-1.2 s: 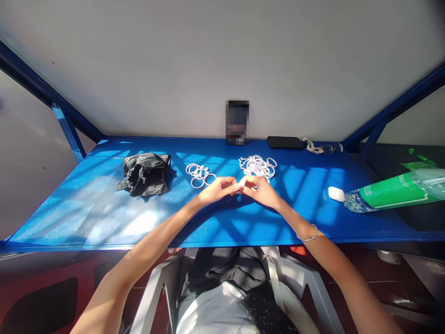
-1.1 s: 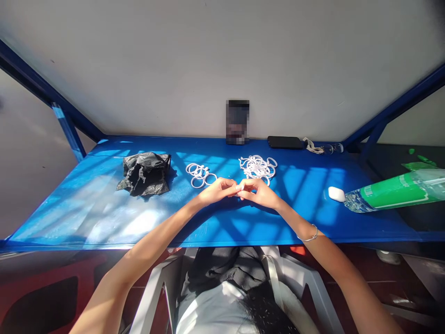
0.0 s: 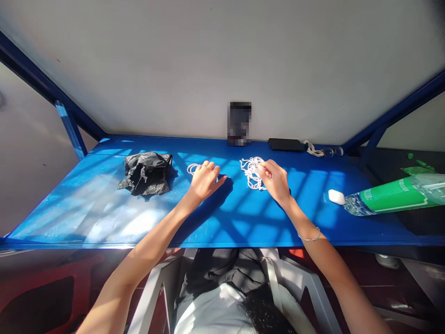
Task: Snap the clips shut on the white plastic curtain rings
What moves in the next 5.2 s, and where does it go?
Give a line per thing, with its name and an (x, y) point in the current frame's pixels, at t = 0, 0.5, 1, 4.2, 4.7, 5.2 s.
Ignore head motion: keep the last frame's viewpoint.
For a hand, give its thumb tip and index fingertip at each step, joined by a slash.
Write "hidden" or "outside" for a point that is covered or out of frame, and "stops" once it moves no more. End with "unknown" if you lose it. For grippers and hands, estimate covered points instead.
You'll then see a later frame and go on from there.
white plastic curtain ring: hidden (218, 177) (241, 182) hidden hidden hidden
white plastic curtain ring: (198, 182) (198, 182) (198, 182) (221, 195) (228, 194) (232, 189)
left hand: (226, 177)/(218, 178) (222, 181)/(219, 185) (243, 184)/(238, 187) unknown
right hand: (258, 166)/(256, 172) (259, 169)/(255, 169) (244, 181)/(242, 186) (223, 192)/(226, 197) (230, 189)/(225, 187) unknown

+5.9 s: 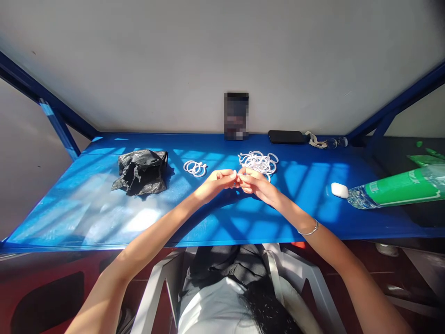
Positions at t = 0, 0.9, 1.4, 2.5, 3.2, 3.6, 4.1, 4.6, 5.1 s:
white plastic curtain ring: (238, 178) (261, 168) hidden hidden hidden hidden hidden hidden hidden
white plastic curtain ring: (200, 171) (207, 169) (211, 169) (237, 181) (238, 183) (254, 171) hidden hidden hidden
white plastic curtain ring: hidden hidden hidden (235, 191) (235, 191) (235, 191) (236, 188) (239, 180) (239, 185)
left hand: (239, 174)/(235, 183) (213, 166)/(211, 162) (211, 170)/(211, 174) (239, 178)/(234, 185) (237, 176)/(224, 188) (236, 178)/(238, 172) (233, 181)/(231, 184) (237, 178)/(235, 180) (237, 182)/(228, 189)
right hand: (240, 176)/(242, 179) (257, 162)/(257, 168) (262, 158)/(263, 162) (237, 179)/(240, 187) (243, 176)/(256, 189) (250, 165)/(252, 173) (258, 162)/(259, 165) (236, 178)/(239, 185) (240, 186)/(250, 192)

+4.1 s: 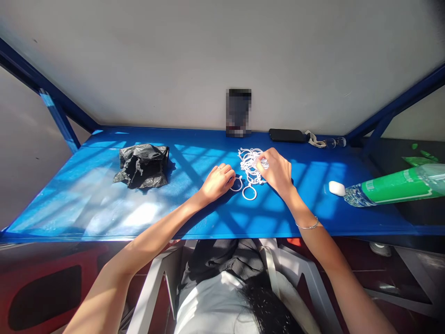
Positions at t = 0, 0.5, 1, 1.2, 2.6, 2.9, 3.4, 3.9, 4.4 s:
white plastic curtain ring: (236, 184) (239, 175) (240, 179) (242, 179) (257, 166) hidden hidden hidden hidden
white plastic curtain ring: (250, 193) (250, 193) (250, 193) (250, 193) (252, 189) (249, 180) (243, 176) (241, 177) (267, 152)
left hand: (233, 177)/(231, 181) (238, 174)/(236, 176) (238, 177)/(229, 184) (239, 176)/(227, 183) (247, 192)/(244, 191) (243, 184)/(243, 185) (243, 178)/(240, 173) (233, 173)/(233, 172) (234, 170)/(235, 169)
right hand: (258, 159)/(259, 162) (237, 174)/(239, 181) (241, 181)/(250, 188) (242, 179)/(252, 186) (252, 164)/(252, 169) (246, 169)/(246, 172) (240, 173)/(243, 182) (245, 171)/(251, 185) (265, 153)/(263, 156)

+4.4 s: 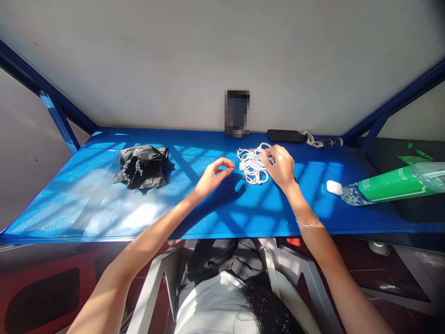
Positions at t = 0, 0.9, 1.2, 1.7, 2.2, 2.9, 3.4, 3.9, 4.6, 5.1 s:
white plastic curtain ring: hidden hidden hidden (243, 175) (238, 168) (233, 172) (233, 173) (215, 164) (203, 165) (202, 166)
left hand: (233, 170)/(234, 169) (234, 171)/(235, 175) (235, 174)/(237, 175) (243, 174)/(241, 178) (235, 164)/(233, 170) (244, 180)/(240, 168) (245, 182)/(240, 176) (219, 167)/(215, 159) (207, 168)/(202, 159) (239, 176)/(238, 178)
right hand: (263, 153)/(262, 156) (249, 177)/(253, 180) (250, 179)/(252, 184) (246, 167)/(251, 177) (244, 168)/(244, 164) (244, 170)/(245, 171) (245, 172)/(246, 174) (249, 168)/(251, 173) (251, 186)/(255, 191) (250, 168)/(255, 174)

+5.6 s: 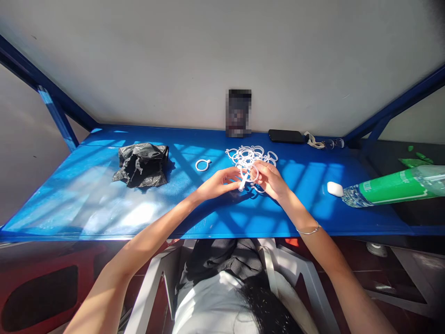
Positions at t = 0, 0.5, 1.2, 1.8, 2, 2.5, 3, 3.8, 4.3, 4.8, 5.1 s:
white plastic curtain ring: (250, 174) (241, 177) (245, 175) (242, 168) (242, 171) (244, 173) (241, 172) (238, 171) (209, 163) stops
left hand: (246, 186)/(248, 175) (242, 180)/(234, 182) (245, 180)/(243, 175) (241, 171)/(239, 179) (243, 174)/(238, 182) (242, 174)/(238, 178) (243, 176)/(234, 175) (243, 175)/(231, 172) (212, 164)/(210, 158) (225, 170)/(234, 160) (227, 171)/(233, 165)
right hand: (252, 164)/(259, 175) (249, 172)/(250, 179) (246, 167)/(248, 174) (251, 161)/(253, 172) (250, 160)/(249, 177) (246, 170)/(247, 180) (247, 169)/(247, 181) (246, 170)/(247, 183) (250, 165)/(250, 173) (242, 174)/(239, 180) (241, 176)/(236, 176)

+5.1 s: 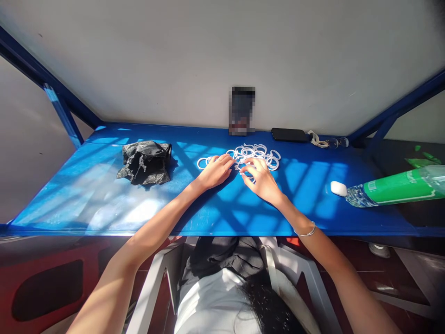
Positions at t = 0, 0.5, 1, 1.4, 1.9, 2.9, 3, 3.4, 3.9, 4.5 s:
white plastic curtain ring: (231, 156) (235, 163) (237, 168) (242, 169) (248, 173) (247, 170) (246, 171) (245, 171) (247, 174) (249, 175)
left hand: (229, 169)/(236, 163) (238, 179)/(241, 174) (238, 165)/(238, 164) (238, 169)/(242, 158) (245, 177)/(248, 165) (242, 176)/(243, 166) (242, 175)/(243, 165) (246, 174)/(244, 166) (251, 181)/(248, 176) (251, 184)/(253, 178)
right hand: (244, 174)/(239, 175) (244, 177)/(238, 173) (244, 175)/(240, 170) (246, 167)/(246, 173) (241, 173)/(244, 183) (248, 163)/(248, 177) (248, 163)/(249, 179) (246, 168)/(251, 177) stops

